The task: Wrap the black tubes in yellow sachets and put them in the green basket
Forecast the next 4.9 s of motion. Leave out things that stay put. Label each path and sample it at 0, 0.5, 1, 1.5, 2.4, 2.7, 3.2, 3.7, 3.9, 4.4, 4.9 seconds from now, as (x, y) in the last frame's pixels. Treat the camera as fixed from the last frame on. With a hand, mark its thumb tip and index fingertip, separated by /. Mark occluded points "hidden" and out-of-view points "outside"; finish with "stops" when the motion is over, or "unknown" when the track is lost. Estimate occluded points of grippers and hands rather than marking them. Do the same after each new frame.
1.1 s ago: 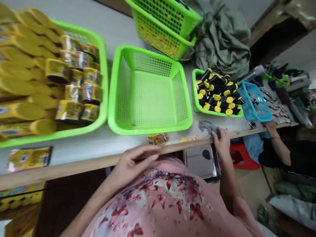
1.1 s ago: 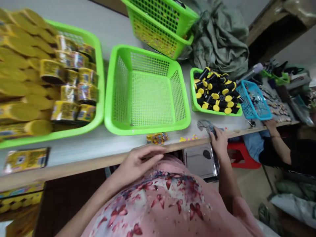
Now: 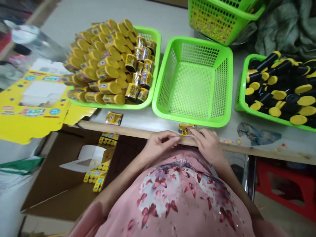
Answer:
black tube with yellow cap: hidden hidden hidden hidden (223, 122) (209, 134) (205, 133) (202, 135) (198, 134) (198, 135) (198, 138)
yellow printed sachet: hidden (181, 127) (190, 140) (196, 139) (196, 135) (199, 138) (195, 134) (192, 136) (195, 135) (195, 135) (198, 140)
left hand: (180, 138)/(180, 140) (183, 135)/(183, 130) (190, 137)/(187, 136) (194, 141)/(191, 140) (192, 136)/(190, 134) (196, 139)/(195, 136) (193, 135)/(193, 133) (198, 142)/(196, 135) (200, 140)/(198, 134) (203, 141)/(199, 133) (200, 134)/(206, 139)
right hand: (194, 137)/(189, 130) (188, 135)/(183, 129) (190, 136)/(193, 137) (247, 91)/(252, 96) (230, 120)/(229, 113) (214, 133)/(211, 126) (209, 132)/(208, 128) (203, 137)/(206, 130) (202, 138)/(202, 132) (204, 136)/(203, 131) (196, 144)/(204, 127)

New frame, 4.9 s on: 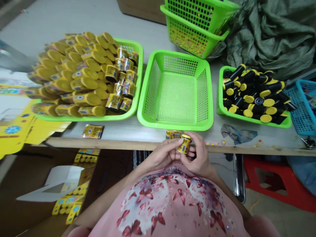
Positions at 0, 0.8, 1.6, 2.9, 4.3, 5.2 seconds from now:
black tube with yellow cap: (185, 144) (184, 144) (182, 146) (167, 149) (116, 86) (116, 86)
yellow printed sachet: (184, 145) (183, 145) (181, 148) (163, 150) (116, 86) (116, 86)
left hand: (186, 140)/(192, 144) (184, 139)/(189, 141) (186, 144)/(186, 143) (172, 156)/(175, 144) (155, 139)/(156, 135) (174, 140)/(171, 141)
right hand: (183, 150)/(188, 133) (183, 150)/(188, 133) (181, 150)/(182, 139) (175, 154)/(162, 142) (189, 138)/(192, 141) (207, 127)/(204, 120)

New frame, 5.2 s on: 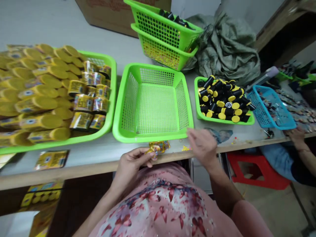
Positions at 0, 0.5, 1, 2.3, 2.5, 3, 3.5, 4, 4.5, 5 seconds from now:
black tube with yellow cap: hidden hidden (179, 144) (168, 152) (169, 151) (166, 152) (165, 153) (165, 153) (165, 158) (165, 158)
yellow printed sachet: (154, 152) (157, 155) (165, 155) (158, 155) (158, 159) (155, 159) (155, 159) (157, 161) (164, 160) (164, 161)
left hand: (157, 153)/(154, 154) (158, 154)/(155, 157) (163, 160)/(164, 167) (157, 159)/(158, 160) (157, 161)/(158, 162) (158, 159)/(159, 153) (163, 162)/(160, 154) (162, 160)/(162, 153) (165, 154)/(166, 151) (166, 158)/(170, 157)
right hand: (188, 135)/(184, 129) (205, 110)/(200, 107) (181, 146)/(180, 136) (168, 155)/(172, 147) (169, 154)/(172, 146) (166, 155)/(170, 146) (166, 158)/(171, 148) (169, 157)/(167, 145) (162, 165)/(166, 147) (165, 165)/(167, 148)

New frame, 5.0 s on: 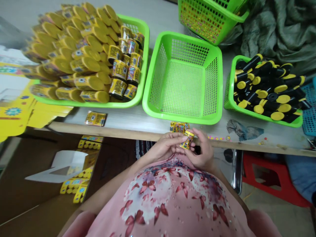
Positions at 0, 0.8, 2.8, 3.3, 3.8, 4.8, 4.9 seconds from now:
black tube with yellow cap: (187, 139) (170, 137) (134, 26) (130, 27) hidden hidden hidden
yellow printed sachet: (186, 141) (169, 137) (134, 26) (130, 27) hidden hidden hidden
left hand: (189, 139)/(192, 140) (171, 149)/(178, 130) (152, 131)/(154, 126) unknown
right hand: (185, 145)/(193, 129) (183, 137)/(168, 130) (136, 37)/(130, 18) (118, 19)/(133, 26) (148, 11)/(156, 20) (237, 132)/(233, 132) (239, 132)/(237, 130)

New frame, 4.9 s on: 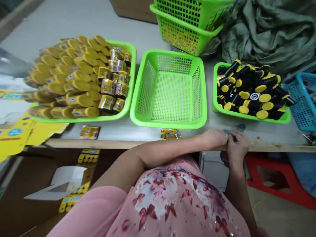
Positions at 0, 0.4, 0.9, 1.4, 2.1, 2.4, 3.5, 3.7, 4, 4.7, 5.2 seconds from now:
black tube with yellow cap: hidden hidden hidden hidden (229, 77) (187, 122) (175, 136) (174, 137) (173, 135) (171, 148) (174, 140)
yellow printed sachet: hidden hidden (169, 134) (166, 139) (166, 143) (170, 142) (163, 139) (163, 140) (163, 138) (170, 150) (174, 140)
left hand: (221, 139)/(221, 140) (158, 138)/(160, 137) (164, 137)/(166, 137) (164, 140)/(163, 138) (163, 143)/(162, 140) (167, 143)/(165, 139) (167, 145)/(167, 134) (168, 145)/(167, 137) (169, 142)/(167, 134) (169, 151)/(172, 144) (172, 145)/(172, 137)
right hand: (231, 134)/(229, 132) (178, 139)/(173, 135) (171, 141)/(165, 136) (231, 100)/(231, 94) (225, 82)/(229, 71) (189, 122)/(192, 109) (172, 140)/(178, 131) (171, 141)/(177, 132) (171, 140)/(177, 131) (172, 148)/(174, 139) (171, 150)/(173, 133)

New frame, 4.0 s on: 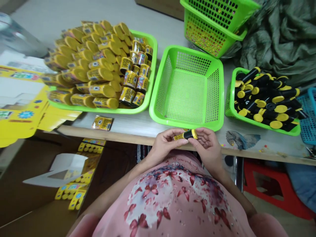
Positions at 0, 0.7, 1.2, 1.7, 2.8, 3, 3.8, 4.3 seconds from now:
black tube with yellow cap: (189, 134) (187, 147) (190, 140) (186, 146) (135, 62) (130, 53) (135, 67) (135, 67)
yellow printed sachet: (179, 136) (185, 149) (189, 140) (185, 147) (135, 62) (130, 53) (135, 67) (135, 67)
left hand: (189, 141)/(185, 134) (189, 150)/(190, 144) (192, 145)/(189, 137) (191, 146)/(189, 140) (157, 133)/(158, 128) (157, 132)/(158, 128) (175, 136)/(175, 133) (175, 137)/(173, 133)
right hand: (189, 139)/(195, 131) (191, 147)/(191, 139) (186, 149)/(194, 133) (185, 151)/(188, 137) (139, 61)/(128, 58) (140, 52)/(124, 44) (186, 136)/(183, 132) (185, 138)/(181, 136)

